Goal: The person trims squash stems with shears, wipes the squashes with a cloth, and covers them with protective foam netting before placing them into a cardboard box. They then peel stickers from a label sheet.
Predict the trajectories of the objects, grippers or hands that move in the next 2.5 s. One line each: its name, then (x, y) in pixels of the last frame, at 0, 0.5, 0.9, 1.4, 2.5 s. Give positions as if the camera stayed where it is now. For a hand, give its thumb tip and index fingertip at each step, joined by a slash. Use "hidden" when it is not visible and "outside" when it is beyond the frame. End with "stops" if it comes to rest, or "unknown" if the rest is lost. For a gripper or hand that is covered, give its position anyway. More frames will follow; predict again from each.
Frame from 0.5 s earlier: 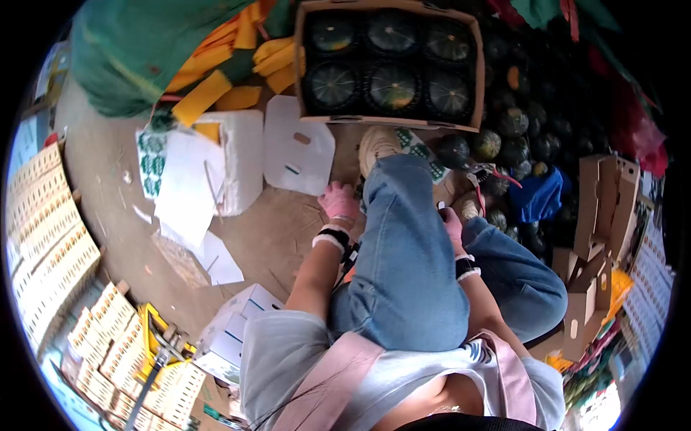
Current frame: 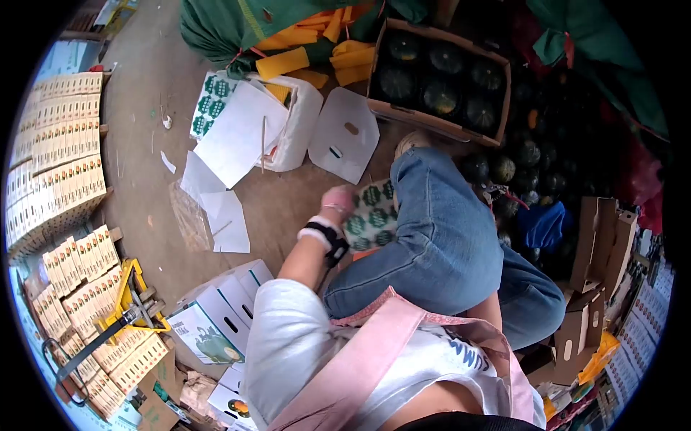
white label sheet with green stickers: (373, 214) (427, 119) (444, 115) (433, 193) (389, 166)
left hand: (352, 202)/(354, 191) (435, 100)/(453, 73) (401, 126)/(401, 65) (446, 199)/(447, 200) (420, 124)/(419, 130)
right hand: (469, 210)/(475, 212) (467, 118)/(477, 72) (528, 155)/(561, 110) (472, 220)/(476, 190) (449, 154)/(449, 102)

